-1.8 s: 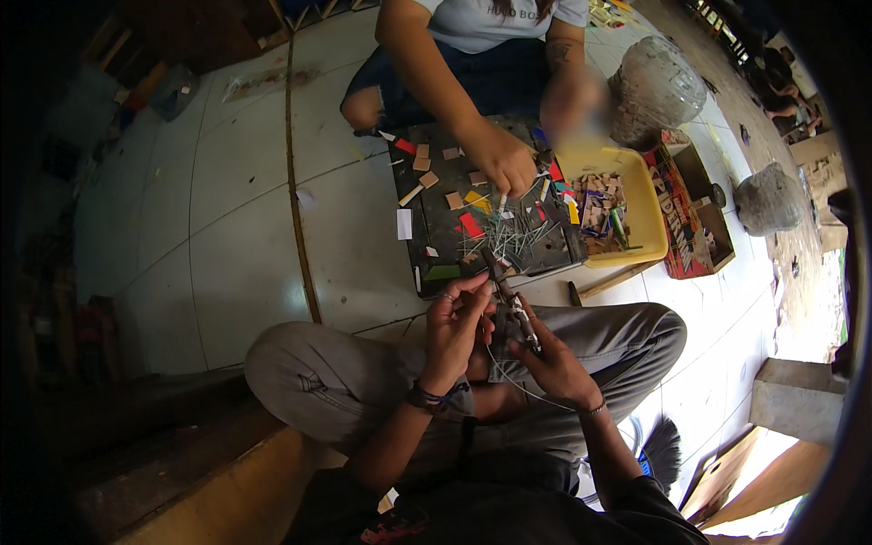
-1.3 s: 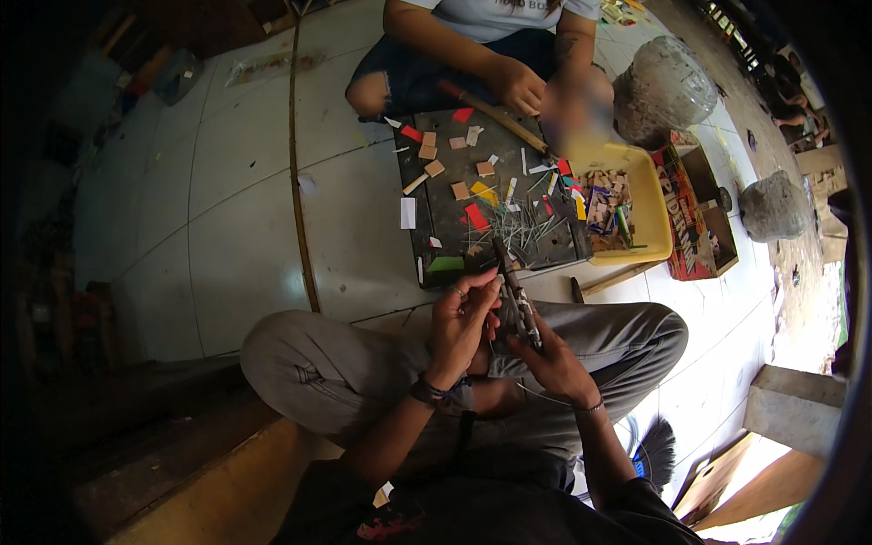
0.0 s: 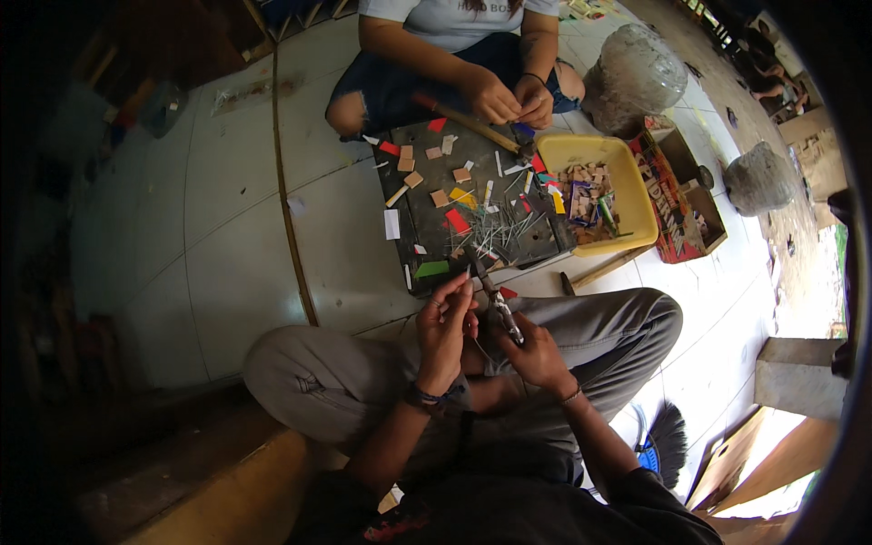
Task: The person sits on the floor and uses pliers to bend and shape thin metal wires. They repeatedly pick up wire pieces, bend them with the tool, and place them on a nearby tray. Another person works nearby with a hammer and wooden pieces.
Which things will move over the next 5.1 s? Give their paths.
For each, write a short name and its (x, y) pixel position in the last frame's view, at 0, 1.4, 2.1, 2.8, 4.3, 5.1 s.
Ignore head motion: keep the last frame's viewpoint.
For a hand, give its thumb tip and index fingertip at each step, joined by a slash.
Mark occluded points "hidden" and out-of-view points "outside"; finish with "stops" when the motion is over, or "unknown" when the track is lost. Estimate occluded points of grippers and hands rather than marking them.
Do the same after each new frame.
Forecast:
metal pliers: (493, 293) (530, 277) (519, 286) (500, 285) stops
long thin metal wire: (478, 345) (486, 332) (482, 340) (485, 335) (486, 326) (488, 323)
left hand: (467, 288)/(466, 276) (484, 298)/(489, 294) (473, 284)/(470, 269) (481, 283)/(478, 267) (483, 295)/(477, 270) (483, 298)/(475, 267)
right hand: (498, 333)/(505, 320) (501, 344)/(499, 331) (524, 331)/(530, 286) (508, 331)/(514, 289) (504, 324)/(511, 317) (509, 324)/(512, 303)

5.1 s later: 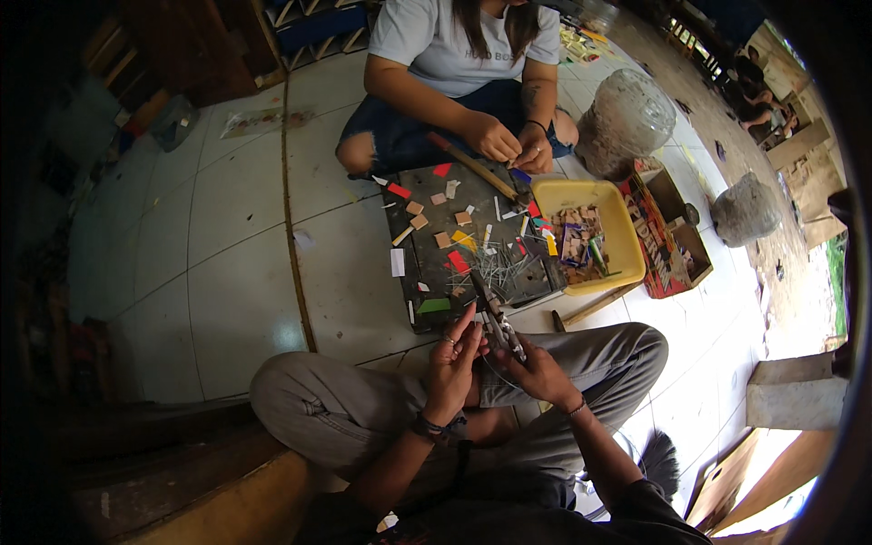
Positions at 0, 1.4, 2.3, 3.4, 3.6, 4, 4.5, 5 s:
metal pliers: (495, 316) (519, 321) (508, 327) (497, 321) (497, 324) (489, 324) (486, 324) (494, 304)
long thin metal wire: (484, 357) (486, 351) (478, 364) (477, 369) (478, 370) (473, 369) stops
left hand: (480, 333)/(472, 305) (480, 331)/(482, 328) (477, 318)/(476, 303) (481, 322)/(480, 306) (480, 322)/(480, 306) (473, 322)/(471, 307) (465, 325)/(465, 311) (456, 323)/(455, 304)
right hand: (503, 358)/(506, 339) (492, 371)/(491, 355) (514, 366)/(520, 324) (501, 365)/(510, 334) (496, 371)/(507, 349) (492, 360)/(499, 347) (490, 361)/(496, 362) (493, 353)/(488, 365)

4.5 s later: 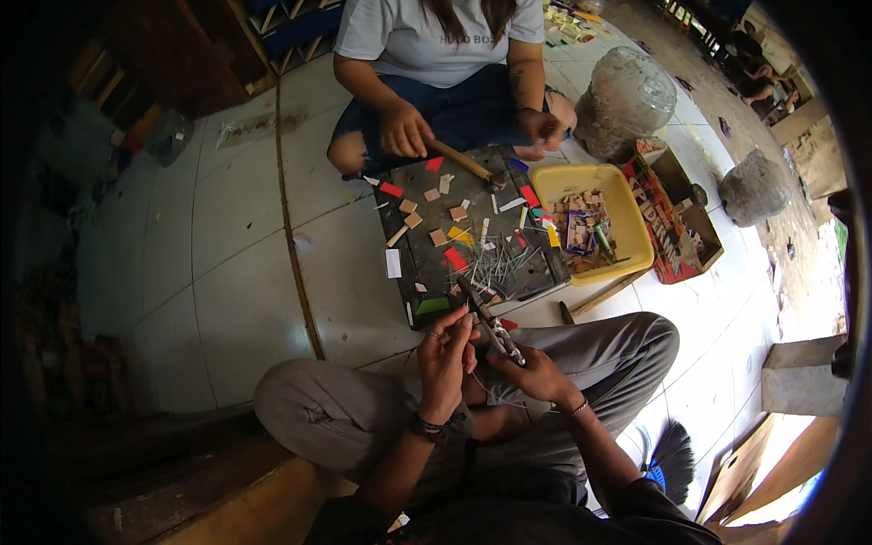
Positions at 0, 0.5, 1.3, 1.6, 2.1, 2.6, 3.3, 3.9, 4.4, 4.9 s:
metal pliers: (489, 320) (496, 299) (486, 339) (514, 312) (538, 301) (509, 321) (501, 327) (502, 329) (495, 325) (487, 324)
long thin metal wire: (473, 373) (472, 370) (470, 355) (473, 345) (480, 374) (479, 370) (482, 374) (481, 372) (476, 373) (473, 366)
left hand: (466, 323)/(466, 308) (457, 321)/(455, 302) (458, 321)/(455, 303) (465, 325)/(469, 304) (472, 325)/(472, 320) (473, 318)/(472, 314) (483, 319)/(480, 316) (486, 318)/(483, 317) (478, 314)/(476, 315) (462, 315)/(464, 318)
right hand: (495, 358)/(502, 358) (497, 350)/(493, 362) (490, 384)/(488, 350) (494, 369)/(489, 348) (524, 346)/(523, 326) (524, 363)/(524, 322) (511, 367)/(515, 327) (506, 372)/(516, 345) (502, 358)/(511, 354) (492, 359)/(508, 356)

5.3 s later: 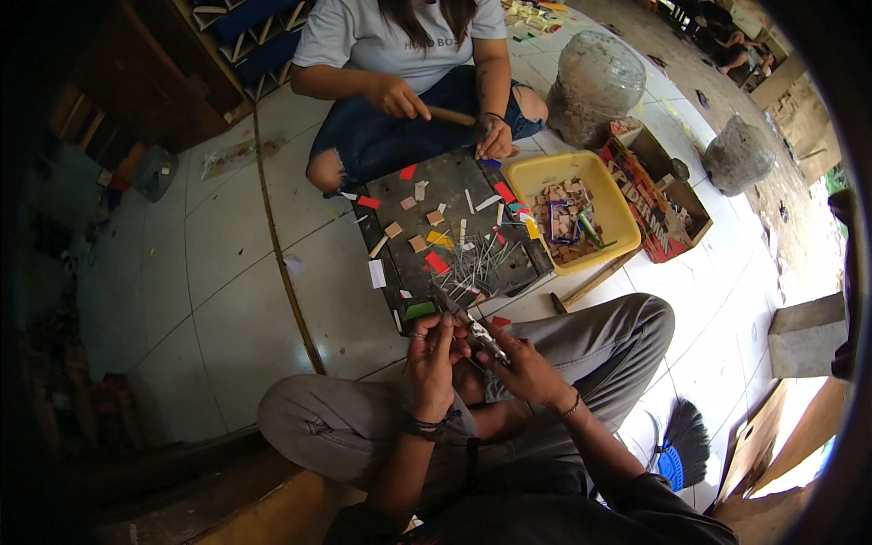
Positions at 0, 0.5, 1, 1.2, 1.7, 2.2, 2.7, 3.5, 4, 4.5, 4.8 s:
metal pliers: (471, 328) (497, 306) (568, 197) (614, 126) (753, 245) (660, 384) (669, 402) (722, 376) (505, 312) (484, 318) (485, 318)
long thin metal wire: (466, 354) (467, 341) (470, 314) (486, 323) (473, 409) (432, 421) (425, 465) (418, 441) (450, 433) (469, 423) (471, 423)
left hand: (445, 320)/(448, 319) (453, 323)/(457, 319) (463, 314)/(466, 297) (465, 299)/(467, 278) (455, 256)/(473, 223) (363, 245)/(365, 188) (299, 237)/(326, 153) (421, 297)/(422, 271) (431, 315)/(432, 297) (449, 327)/(447, 311) (458, 327)/(456, 311)
right hand: (484, 360)/(487, 327) (490, 361)/(489, 335) (534, 224)/(528, 219) (612, 107)/(599, 94) (721, 258)/(721, 250) (645, 408)/(660, 402) (662, 418)/(673, 422) (710, 388)/(711, 380) (508, 348)/(506, 327) (487, 351)/(489, 324) (492, 355)/(496, 324)

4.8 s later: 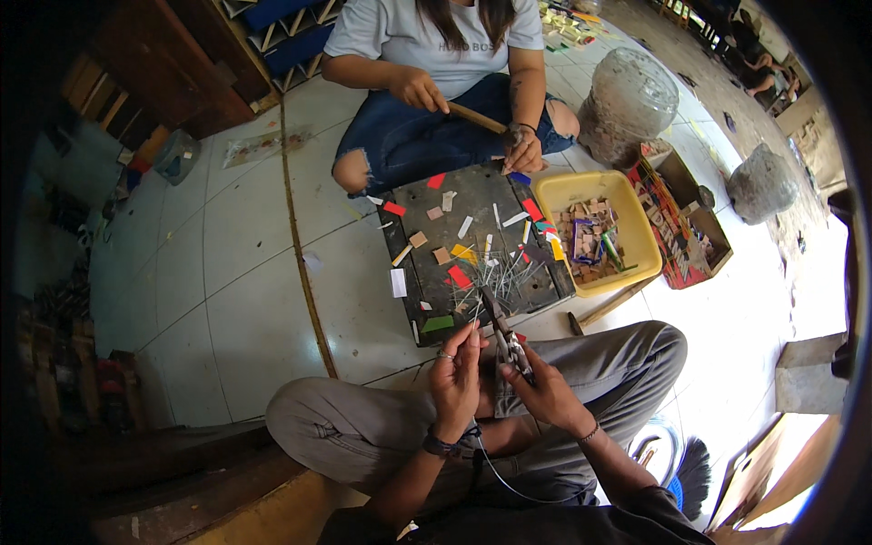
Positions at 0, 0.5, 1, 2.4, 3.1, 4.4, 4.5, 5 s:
metal pliers: (503, 335) (500, 336) (499, 338) (489, 338) (489, 335) (542, 295) (552, 287) (554, 264)
long thin metal wire: (480, 439) (485, 441) (483, 439) (483, 437) (482, 433) (483, 434) (486, 435) (499, 429)
left hand: (475, 342)/(474, 325) (482, 346)/(482, 328) (479, 347)/(480, 330) (468, 349)/(468, 331) (466, 348)/(470, 333) (489, 358)/(491, 340) (493, 360)/(495, 340) (496, 364)/(505, 344)
right hand: (507, 373)/(513, 341) (504, 372)/(513, 341) (500, 379)/(512, 349) (494, 374)/(505, 368) (496, 376)/(499, 364) (516, 345)/(523, 322) (521, 337)/(527, 314) (523, 312)/(527, 288)

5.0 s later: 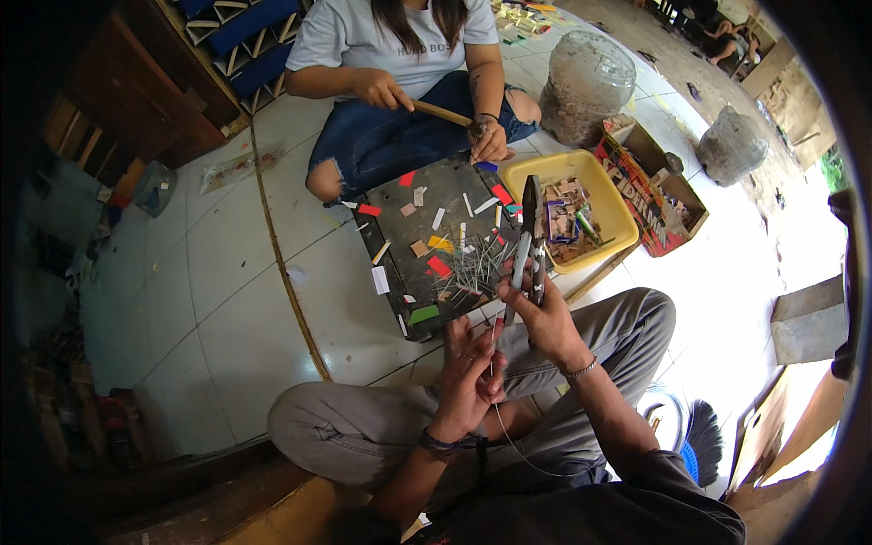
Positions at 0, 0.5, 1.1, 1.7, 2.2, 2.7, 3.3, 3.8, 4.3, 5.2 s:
metal pliers: (529, 243) (512, 309) (494, 324) (490, 326) (493, 325) (489, 329) (490, 327) (484, 322) (497, 329) (491, 328)
long thin metal wire: (497, 411) (497, 405) (495, 400) (493, 402) (491, 404) (491, 405) (491, 408) (489, 407) (490, 395) (489, 389)
left hand: (485, 347)/(492, 327) (474, 341)/(471, 317) (468, 332)/(467, 312) (469, 333)/(467, 313) (472, 333)/(470, 314) (468, 335)/(466, 316) (468, 335)/(468, 317) (468, 342)/(464, 321) (469, 342)/(466, 322) (462, 322)/(461, 306)
right hand: (504, 293)/(505, 270) (514, 344)/(514, 323) (501, 358)/(501, 324) (501, 360)/(500, 325) (506, 359)/(507, 331) (501, 368)/(506, 345) (501, 362)/(508, 348) (494, 356)/(507, 349) (510, 363)/(507, 326) (503, 367)/(505, 330)

